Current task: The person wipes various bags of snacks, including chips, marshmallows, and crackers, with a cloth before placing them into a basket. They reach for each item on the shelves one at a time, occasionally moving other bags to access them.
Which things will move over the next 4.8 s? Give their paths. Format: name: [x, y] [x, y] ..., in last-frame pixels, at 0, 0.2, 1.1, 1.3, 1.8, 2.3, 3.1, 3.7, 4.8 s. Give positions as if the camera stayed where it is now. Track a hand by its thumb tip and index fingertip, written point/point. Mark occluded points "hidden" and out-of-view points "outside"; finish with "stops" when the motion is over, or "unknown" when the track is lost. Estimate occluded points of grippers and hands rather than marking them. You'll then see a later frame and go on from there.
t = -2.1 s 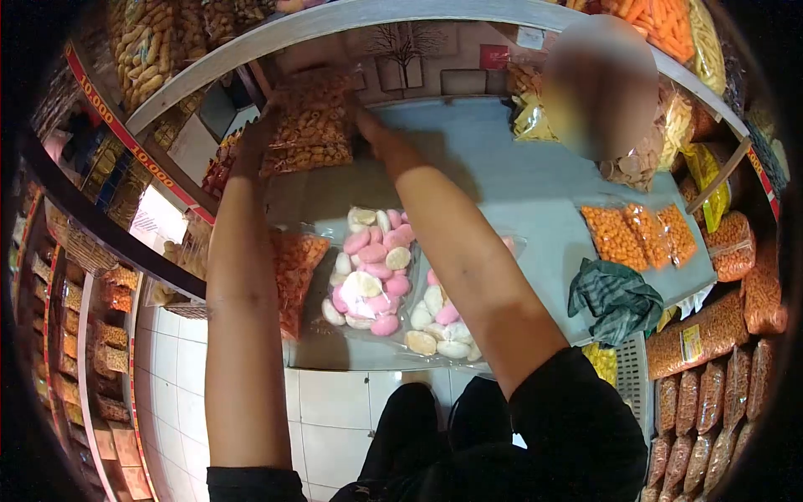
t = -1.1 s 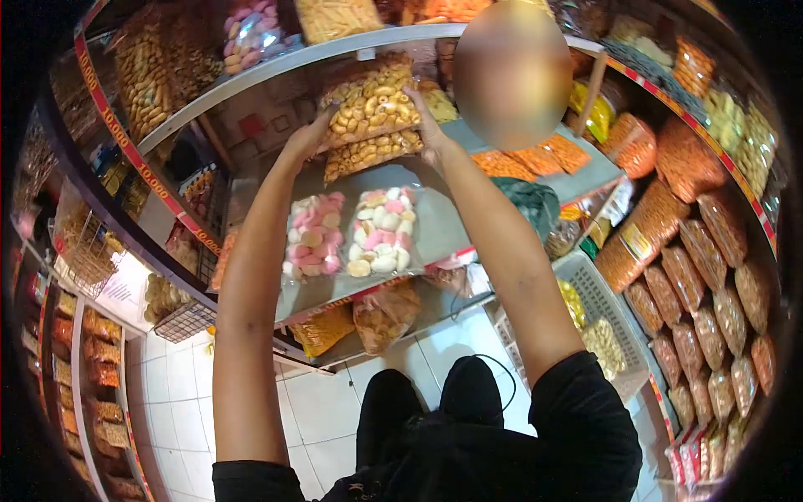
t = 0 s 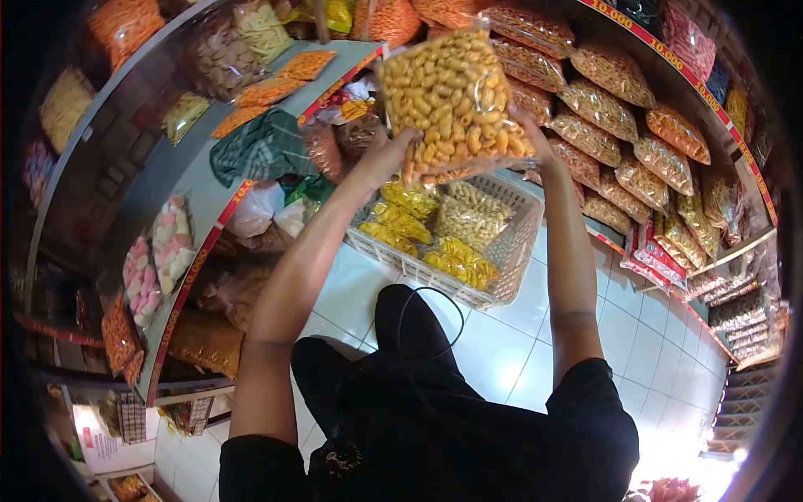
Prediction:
bags of golden puffed snacks: [452, 103] [449, 139] [387, 205] [387, 210] [379, 214] stops
bags of pink and white marshmallows: [158, 261] [158, 261] [158, 261] [158, 261] [158, 261] [158, 261] [156, 259] [154, 247] [216, 182]
left hand: [414, 131]/[401, 133] [422, 173]/[427, 186] [387, 226]/[400, 228] [383, 221]/[396, 228] [328, 244]/[338, 240] [128, 270]/[129, 262] [148, 271]/[113, 264] [151, 249]/[116, 243] [196, 187]/[182, 174]
right hand: [504, 104]/[492, 107] [478, 146]/[497, 123] [401, 213]/[401, 179] [397, 206]/[405, 187] [381, 184]/[390, 178] [191, 214]/[201, 202] [163, 249]/[177, 199] [157, 237]/[171, 226] [248, 146]/[267, 122]

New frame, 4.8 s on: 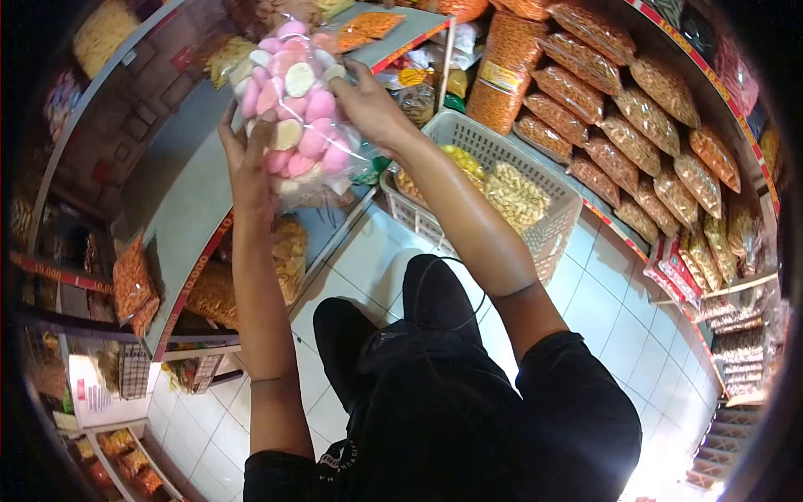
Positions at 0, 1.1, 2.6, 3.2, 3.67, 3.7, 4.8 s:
bags of pink and white marshmallows: [295, 110] [523, 206] [497, 241] stops
bags of red-orange snacks: [134, 284] [134, 284] [134, 284] [136, 284] [139, 277] [138, 276] [344, 106]
left hand: [269, 112]/[244, 102] [506, 201]/[500, 205] [362, 204]/[376, 205] [106, 277]/[102, 293] [120, 278]/[122, 293] [120, 277]/[120, 291] [330, 118]/[302, 117]
right hand: [328, 83]/[344, 66] [526, 213]/[547, 169] [426, 158]/[433, 140] [125, 258]/[148, 257] [123, 263]/[143, 259] [122, 265]/[144, 257] [351, 74]/[357, 78]

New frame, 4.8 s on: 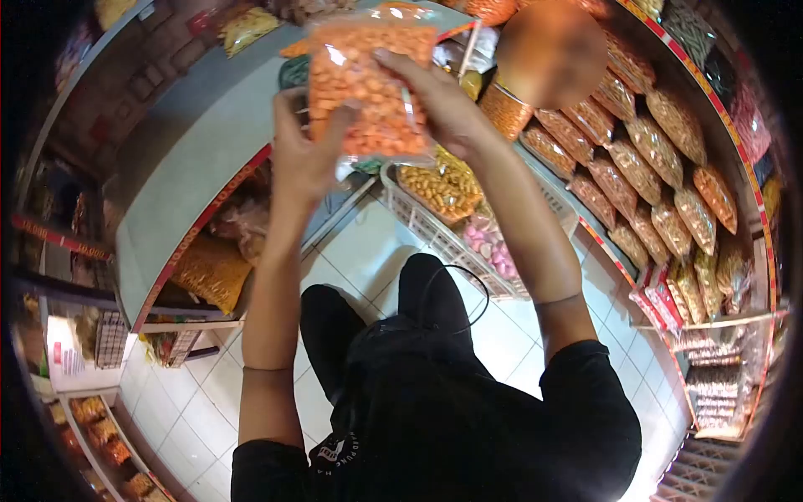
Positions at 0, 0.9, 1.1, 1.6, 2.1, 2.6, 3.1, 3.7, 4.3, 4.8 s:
bags of red-orange snacks: [369, 90] [526, 199] [511, 212] [497, 214] stops
small bags of orange ball snacks: [353, 27] [353, 27] [353, 27] [353, 27] [353, 27] [353, 27] [358, 28] [348, 30] [323, 23] [320, 33]
left hand: [352, 101]/[320, 96] [499, 186]/[494, 190] [486, 187]/[485, 190] [463, 179]/[463, 181] [421, 138]/[424, 136] [331, 63]/[339, 62] [329, 16]/[293, 23] [324, 12]/[305, 12] [284, 27]/[264, 42] [297, 22]/[306, 38]
right hand: [382, 59]/[382, 65] [522, 202]/[539, 172] [506, 219]/[511, 190] [492, 226]/[497, 194] [494, 221]/[501, 196] [483, 120]/[487, 122] [393, 19]/outside [387, 14]/outside outside/[338, 3] [307, 12]/[321, 30]

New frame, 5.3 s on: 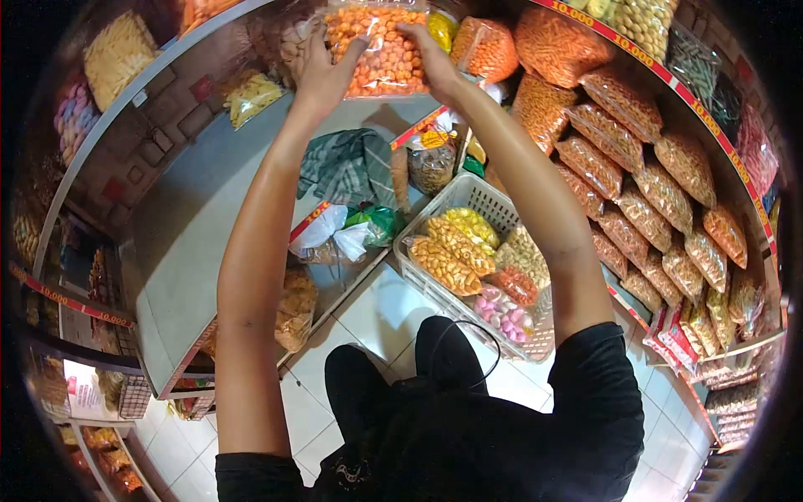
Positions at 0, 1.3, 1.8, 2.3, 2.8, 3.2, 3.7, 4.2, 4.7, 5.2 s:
small bags of orange ball snacks: [376, 51] [499, 198] [506, 217] [503, 202] [466, 215] [469, 219] stops
left hand: [363, 41]/[330, 23] [452, 197]/[480, 191] [489, 204]/[485, 199] [485, 195]/[475, 200] [461, 191]/[457, 204] [454, 187]/[451, 196] [446, 186]/[447, 192] [320, 116]/[331, 113] [234, 105]/[218, 118] [242, 105]/[229, 113]
right hand: [403, 28]/[385, 38] [572, 216]/[546, 193] [521, 227]/[542, 202] [506, 203]/[531, 178] [469, 234]/[481, 194] [470, 235]/[487, 202] [469, 218]/[485, 201] [413, 98]/[417, 107] [250, 96]/[276, 67] [249, 98]/[266, 92]

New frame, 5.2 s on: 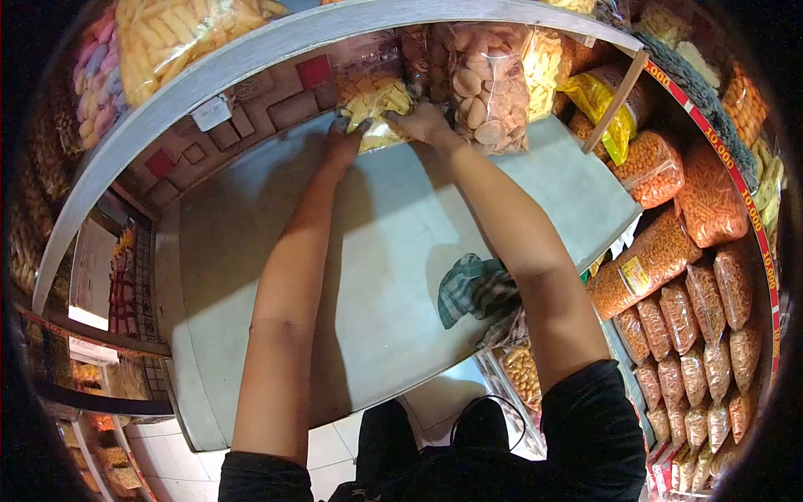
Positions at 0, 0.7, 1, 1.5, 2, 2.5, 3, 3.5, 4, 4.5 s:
bag of yellow chips: [374, 105] [448, 208] [602, 367] [642, 391] [600, 420] [603, 411] [606, 401] [595, 404] hidden hidden
left hand: [370, 122]/[346, 122] [419, 265]/[377, 216] [582, 426]/[560, 361] [607, 409]/[602, 390] [599, 426]/[593, 421] [604, 430]/[593, 433] [600, 426]/[593, 427] [593, 408]/[591, 401] [575, 231]/[577, 216] [405, 64]/[409, 65]
right hand: [384, 117]/[404, 113] [486, 227]/[462, 196] [630, 380]/[603, 347] [644, 412]/[657, 390] [604, 421]/[621, 422] [599, 419]/[621, 421] [600, 407]/[618, 409] [597, 402]/[609, 407] [644, 313]/[646, 307] [511, 120]/[526, 106]

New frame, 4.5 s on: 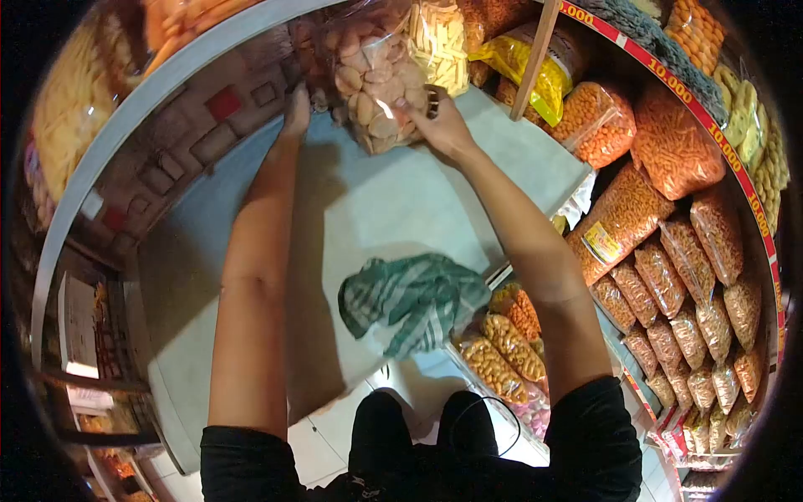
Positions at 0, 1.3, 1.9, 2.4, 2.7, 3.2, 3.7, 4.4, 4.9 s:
bags of round beige crackers: [370, 82] [366, 103] [457, 119] [597, 178] [645, 306] [645, 356] [615, 350] [603, 367] [596, 369]
left hand: [300, 75]/[310, 73] [286, 99]/[307, 88] [365, 110]/[394, 111] [517, 126]/[522, 127] [606, 267]/[609, 239] [612, 369]/[623, 363] [586, 369]/[564, 357] [597, 368]/[580, 348] [593, 368]/[581, 341]
right hand: [400, 106]/[425, 85] [393, 113]/[403, 93] [527, 182]/[514, 151] [666, 254]/[634, 209] [701, 378]/[683, 320] [680, 405]/[667, 376] [651, 374]/[631, 365] [621, 396]/[598, 381] [614, 398]/[592, 382]

